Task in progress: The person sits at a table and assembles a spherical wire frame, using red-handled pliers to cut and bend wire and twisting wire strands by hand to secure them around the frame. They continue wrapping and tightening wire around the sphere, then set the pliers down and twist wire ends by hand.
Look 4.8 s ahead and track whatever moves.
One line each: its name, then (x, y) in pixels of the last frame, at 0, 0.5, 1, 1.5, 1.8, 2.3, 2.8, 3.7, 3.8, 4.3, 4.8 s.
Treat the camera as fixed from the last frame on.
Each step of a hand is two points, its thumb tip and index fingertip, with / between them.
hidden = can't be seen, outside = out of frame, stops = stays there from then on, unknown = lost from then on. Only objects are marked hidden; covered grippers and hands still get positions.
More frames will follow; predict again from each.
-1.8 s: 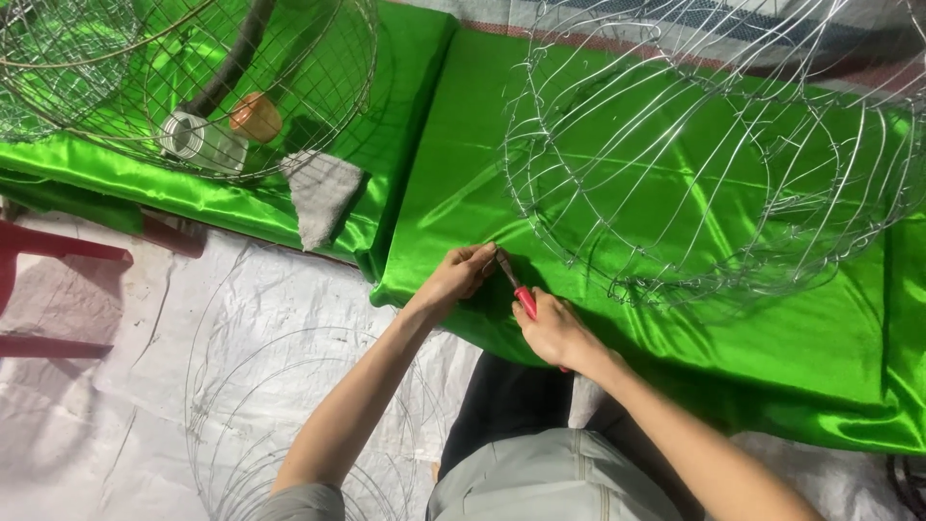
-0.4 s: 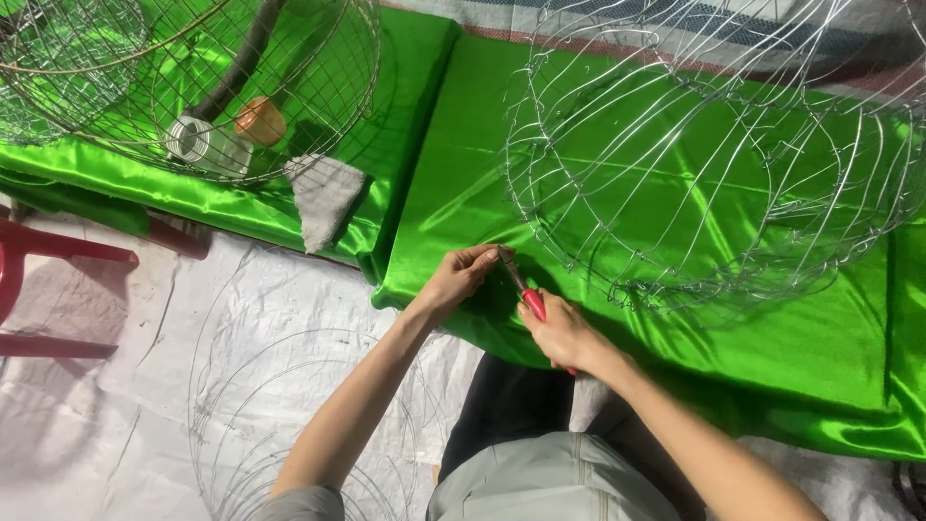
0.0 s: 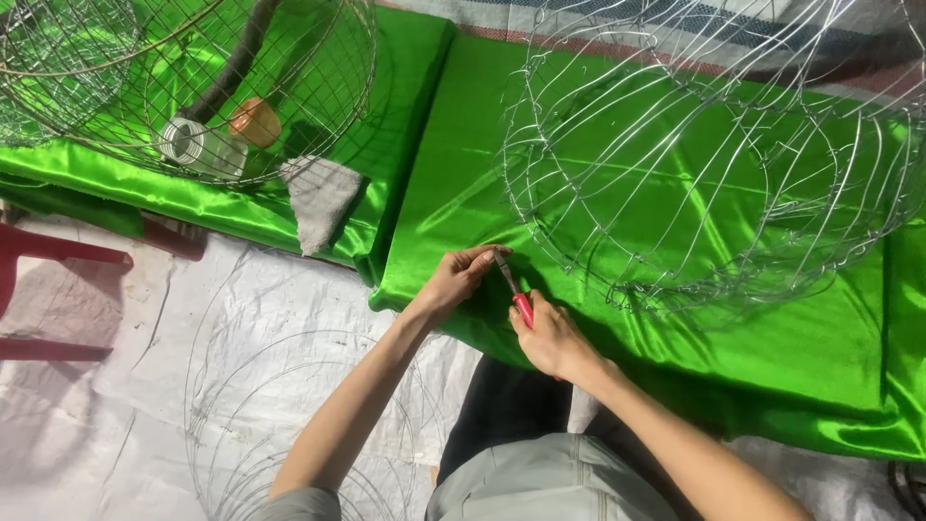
red-handled pliers: (524, 307) (516, 306) (512, 310) (516, 308) (546, 311) (545, 307) (547, 306) (540, 299) stops
short piece of wire: (492, 253) (488, 253) (487, 254) (489, 256) (497, 257) (497, 264) (429, 310) (430, 297) stops
left hand: (494, 254)/(504, 249) (493, 253)/(504, 247) (490, 257)/(502, 250) (491, 259)/(503, 255) (490, 257)/(502, 257) (499, 267)/(499, 267) stops
right hand: (513, 310)/(522, 323) (508, 317)/(516, 317) (511, 330)/(522, 310) (507, 331)/(515, 330) (529, 326)/(542, 323) (526, 315)/(534, 317) (522, 309)/(538, 310) (515, 302)/(535, 312) (516, 302)/(535, 314) (515, 313)/(542, 319) (518, 320)/(545, 329)

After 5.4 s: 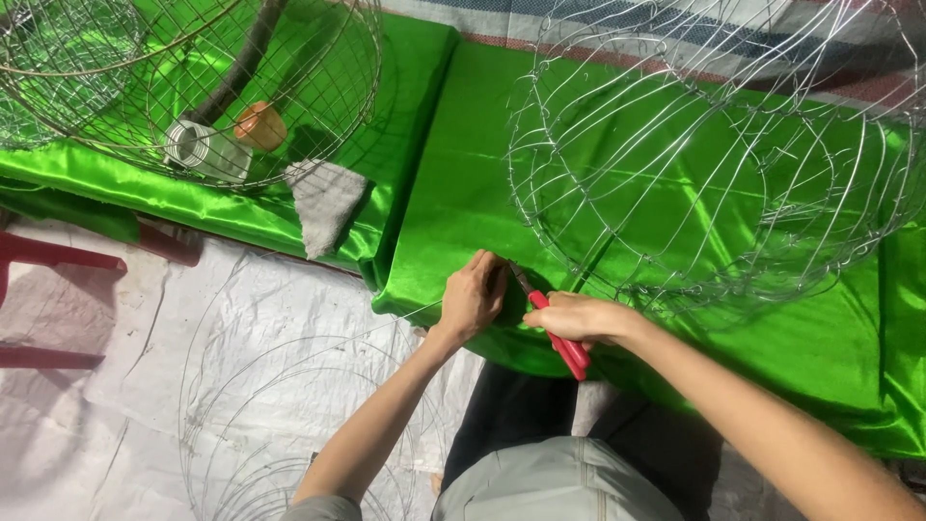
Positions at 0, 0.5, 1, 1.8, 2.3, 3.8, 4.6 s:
right hand: (533, 324)/(552, 324) (530, 326)/(549, 315) (533, 332)/(550, 328) (536, 336)/(548, 333) (534, 332)/(547, 334) (547, 338)/(550, 328) (544, 336)/(548, 331)

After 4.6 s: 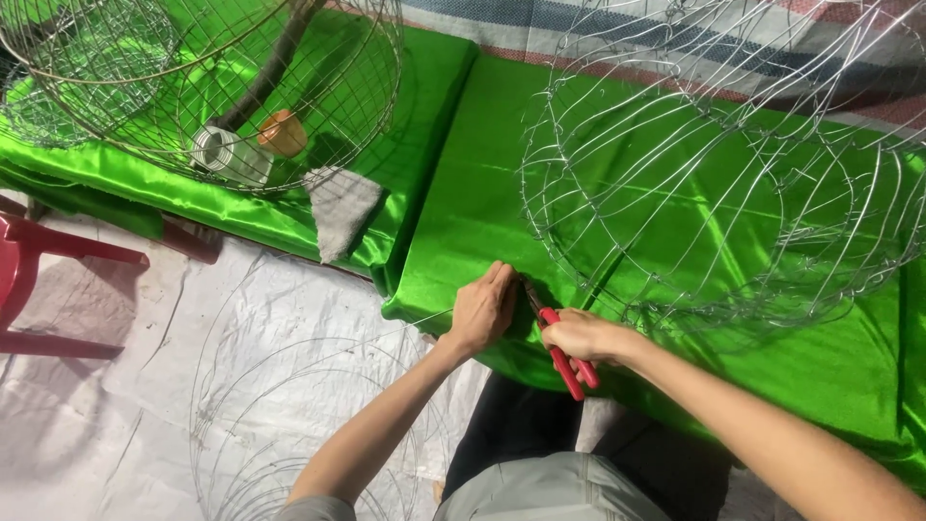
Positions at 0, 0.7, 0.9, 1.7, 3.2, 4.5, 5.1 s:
red-handled pliers: (551, 320) (553, 323) (553, 323) (550, 324) (554, 323) (573, 343) (571, 346)
short piece of wire: (444, 311) (444, 311) (444, 311) (443, 311) (445, 310) (505, 273) (528, 285)
left hand: (515, 286)/(511, 286) (517, 287)/(511, 286) (516, 287)/(513, 286) (515, 287)/(514, 286) (517, 287)/(512, 288) (510, 276)/(511, 276) (535, 285)/(535, 287)
right hand: (551, 349)/(556, 344) (550, 350)/(558, 341) (551, 350)/(558, 345) (558, 355)/(560, 335) (559, 355)/(554, 347) (564, 369)/(558, 353) (553, 361)/(567, 343)

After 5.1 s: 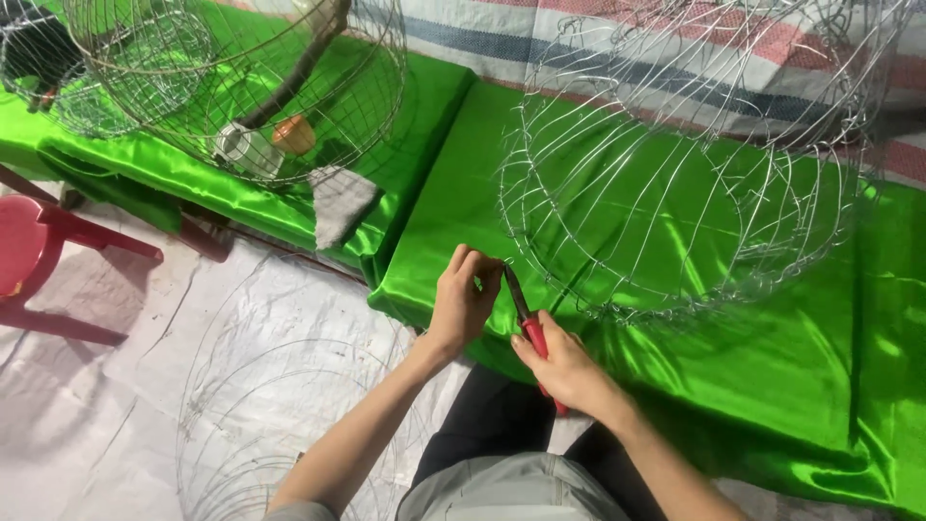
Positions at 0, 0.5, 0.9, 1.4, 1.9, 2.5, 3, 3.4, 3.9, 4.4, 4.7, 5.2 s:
red-handled pliers: (532, 330) (513, 312) (513, 309) (519, 310) (532, 322) (524, 312) stops
short piece of wire: (492, 266) (481, 255) (479, 253) (476, 261) (469, 260) (472, 252) (481, 268) (470, 257) (483, 267) (482, 266) (483, 261) (483, 258)
left hand: (499, 268)/(498, 268) (484, 260)/(487, 250) (480, 260)/(484, 247) (478, 269)/(480, 259) (469, 270)/(471, 262) (477, 262)/(482, 255) (489, 270)/(490, 266) (480, 257)/(488, 273) (492, 271)/(488, 290) (493, 269)/(493, 283) (486, 262)/(488, 284) (484, 256)/(489, 283)
right hand: (513, 340)/(531, 330) (501, 320)/(505, 323) (505, 318)/(506, 316) (525, 324)/(531, 308) (519, 342)/(534, 337) (505, 315)/(525, 312) (504, 314)/(513, 318) (503, 308)/(520, 302) (507, 309)/(518, 308) stops

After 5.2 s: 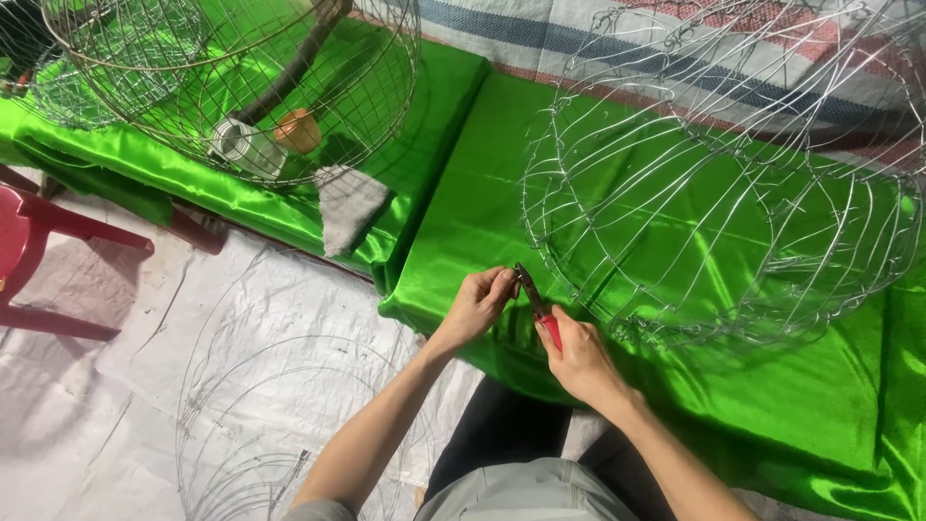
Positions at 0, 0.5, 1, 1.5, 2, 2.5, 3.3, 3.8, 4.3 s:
short piece of wire: (509, 275) (509, 277) (441, 323) (443, 325) (444, 299) stops
left hand: (511, 273)/(515, 302) (507, 278)/(521, 292) (516, 289)/(521, 291) (516, 300)/(518, 295) (510, 289)/(511, 287) (511, 289)/(506, 295) (507, 281)/(504, 288) stops
right hand: (539, 332)/(541, 323) (539, 331)/(540, 340) (545, 344)/(555, 328) (541, 340)/(550, 334) (535, 330)/(544, 331) (530, 327)/(545, 336) (526, 327)/(539, 336) stops

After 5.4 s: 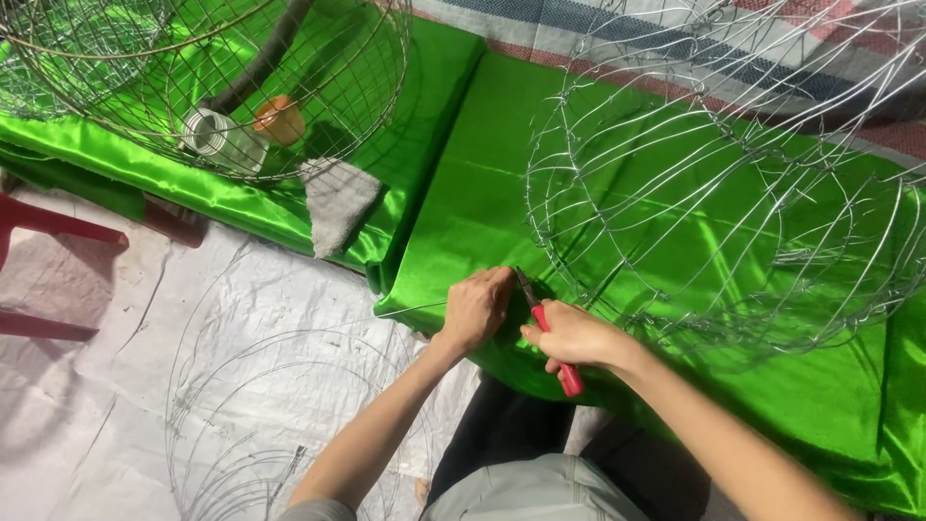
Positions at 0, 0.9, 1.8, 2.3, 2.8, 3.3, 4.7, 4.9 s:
left hand: (503, 287)/(502, 294) (506, 290)/(502, 296) (511, 287)/(506, 294) (512, 257)/(509, 268) (505, 254)/(504, 265) (507, 249)/(509, 259) (503, 265)/(498, 274) (503, 264)/(499, 273)
right hand: (526, 332)/(542, 320) (534, 331)/(546, 309) (529, 347)/(543, 320) (526, 341)/(538, 276) (531, 325)/(538, 277) (529, 345)/(511, 297) (527, 320)/(533, 304) (527, 321)/(532, 306)

